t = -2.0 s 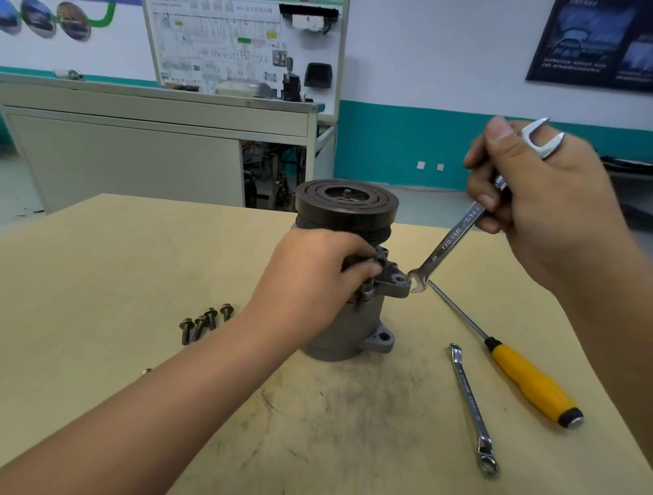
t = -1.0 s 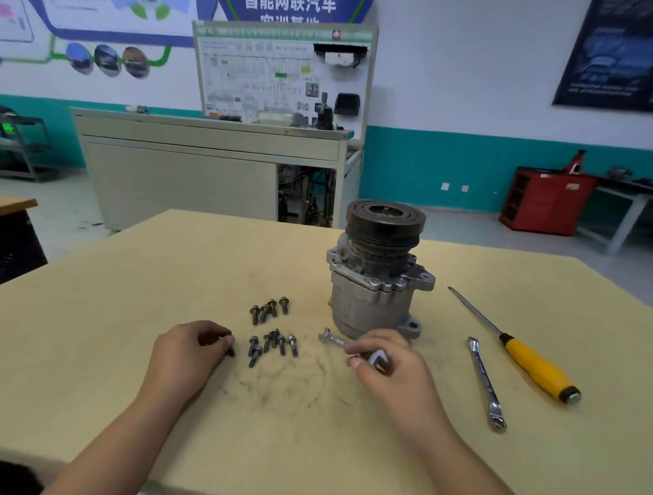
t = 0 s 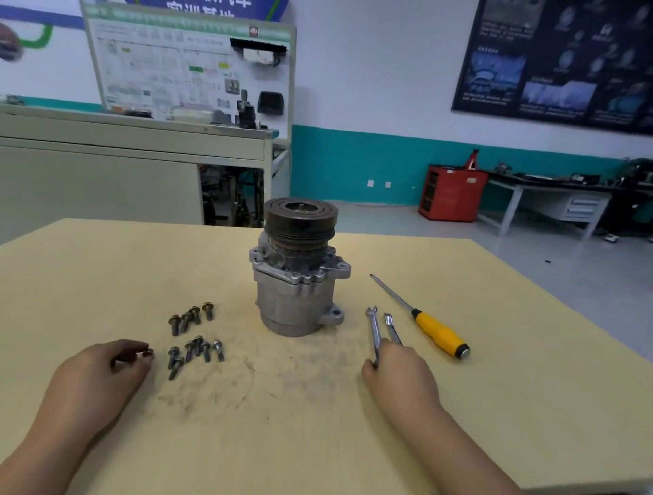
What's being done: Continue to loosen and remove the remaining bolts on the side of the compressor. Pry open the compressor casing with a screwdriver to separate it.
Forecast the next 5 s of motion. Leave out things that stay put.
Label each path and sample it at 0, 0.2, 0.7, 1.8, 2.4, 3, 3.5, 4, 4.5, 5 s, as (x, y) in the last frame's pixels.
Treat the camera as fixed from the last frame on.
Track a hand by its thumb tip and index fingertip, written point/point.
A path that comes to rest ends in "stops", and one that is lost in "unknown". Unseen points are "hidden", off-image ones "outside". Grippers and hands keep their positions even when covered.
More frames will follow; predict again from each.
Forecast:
yellow-handled screwdriver: (418, 315) (418, 315) (417, 313) (432, 339) (431, 343) (423, 338) (422, 341) (427, 333) (417, 341) (418, 340)
left hand: (148, 358)/(150, 353) (131, 365)/(135, 352) (146, 370)/(143, 354) (149, 356)/(152, 346) (215, 273)/(200, 252) (339, 231)/(304, 185) (339, 231)/(305, 185) (346, 225)/(317, 181) (336, 227)/(304, 183) (334, 228)/(305, 181)
right hand: (370, 351)/(376, 355) (372, 342)/(376, 349) (418, 319)/(426, 315) (454, 367)/(444, 350) (441, 364)/(439, 350) (415, 356)/(437, 344) (432, 358)/(458, 365) (444, 365)/(460, 359) (426, 349)/(447, 360) (429, 370)/(443, 366)

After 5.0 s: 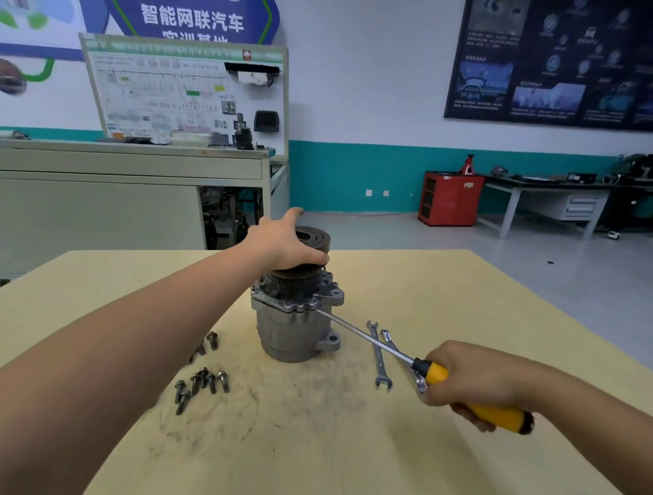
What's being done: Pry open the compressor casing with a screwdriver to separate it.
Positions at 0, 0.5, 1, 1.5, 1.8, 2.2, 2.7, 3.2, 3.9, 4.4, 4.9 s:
yellow-handled screwdriver: (416, 364) (390, 393) (392, 391) (390, 386) (389, 387) (413, 352) (432, 344) hidden hidden hidden (389, 309)
compressor head with black pulley: (297, 269) (297, 269) (297, 269) (298, 266) (299, 264) (299, 264) (299, 263) (300, 262) (280, 236) (273, 252) (278, 258)
gray cup-shaped compressor casing: (293, 332) (293, 332) (293, 332) (293, 332) (293, 332) (293, 332) (293, 332) (301, 328) (281, 304) (273, 318) (277, 322)
left hand: (331, 255)/(301, 210) (335, 252)/(301, 218) (321, 259)/(267, 203) (320, 271)/(272, 218) (322, 273)/(275, 218) (320, 273)/(281, 221) (320, 274)/(285, 222) (318, 272)/(281, 218) (286, 243)/(256, 187) (281, 261)/(254, 207) (292, 271)/(262, 212)
right hand: (429, 395)/(442, 390) (379, 392)/(404, 424) (379, 389)/(408, 418) (376, 388)/(405, 414) (370, 389)/(401, 409) (406, 367)/(451, 385) (426, 350)/(453, 365) (293, 274)/(307, 231) (267, 235)/(287, 201) (260, 256)/(282, 220) (335, 253)/(340, 244)

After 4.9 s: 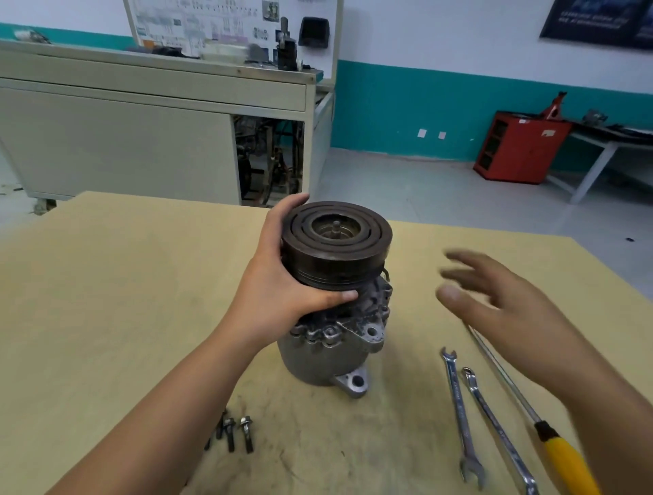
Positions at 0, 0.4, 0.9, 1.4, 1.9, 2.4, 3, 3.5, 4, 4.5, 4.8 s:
yellow-handled screwdriver: (541, 426) (545, 421) (576, 410) (571, 384) (569, 371) (574, 391) (568, 380) (540, 379) (532, 366) (545, 348) (588, 357)
compressor head with black pulley: (335, 269) (334, 268) (343, 272) (341, 269) (334, 268) (325, 265) (325, 266) (327, 266) (326, 265) (344, 231) (370, 217)
gray cup-shaped compressor casing: (324, 358) (327, 355) (336, 358) (334, 356) (328, 355) (322, 351) (320, 351) (323, 351) (323, 352) (304, 313) (304, 313)
left hand: (359, 302)/(316, 195) (339, 308)/(329, 190) (385, 292)/(286, 181) (374, 294)/(276, 177) (348, 295)/(301, 190) (339, 303)/(311, 204) (336, 310)/(328, 250) (340, 301)/(328, 241) (341, 295)/(319, 230) (362, 267)/(328, 183) (408, 260)/(340, 157)
right hand: (443, 297)/(437, 258) (555, 462)/(592, 480) (579, 443)/(596, 428) (578, 414)/(569, 393) (582, 406)/(585, 393) (566, 416)/(587, 404) (581, 417)/(581, 404) (543, 413)/(571, 412) (534, 409)/(552, 400) (571, 380)/(582, 370) (608, 403)/(618, 390)

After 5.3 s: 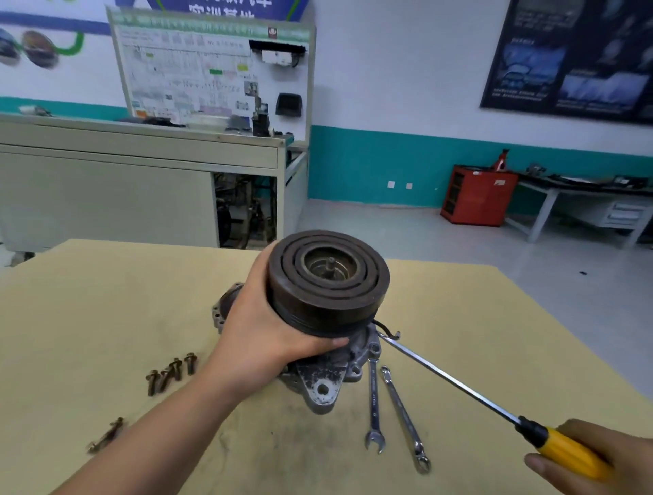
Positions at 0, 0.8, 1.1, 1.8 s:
yellow-handled screwdriver: (520, 423) (502, 485) (497, 463) (444, 400)
compressor head with black pulley: (326, 311) (322, 392) (323, 379) (318, 387)
left hand: (352, 348)/(309, 245) (350, 431)/(305, 331) (349, 411)/(304, 320) outside/(288, 435)
right hand: (557, 465)/(566, 453) outside outside (450, 436)/(458, 429)

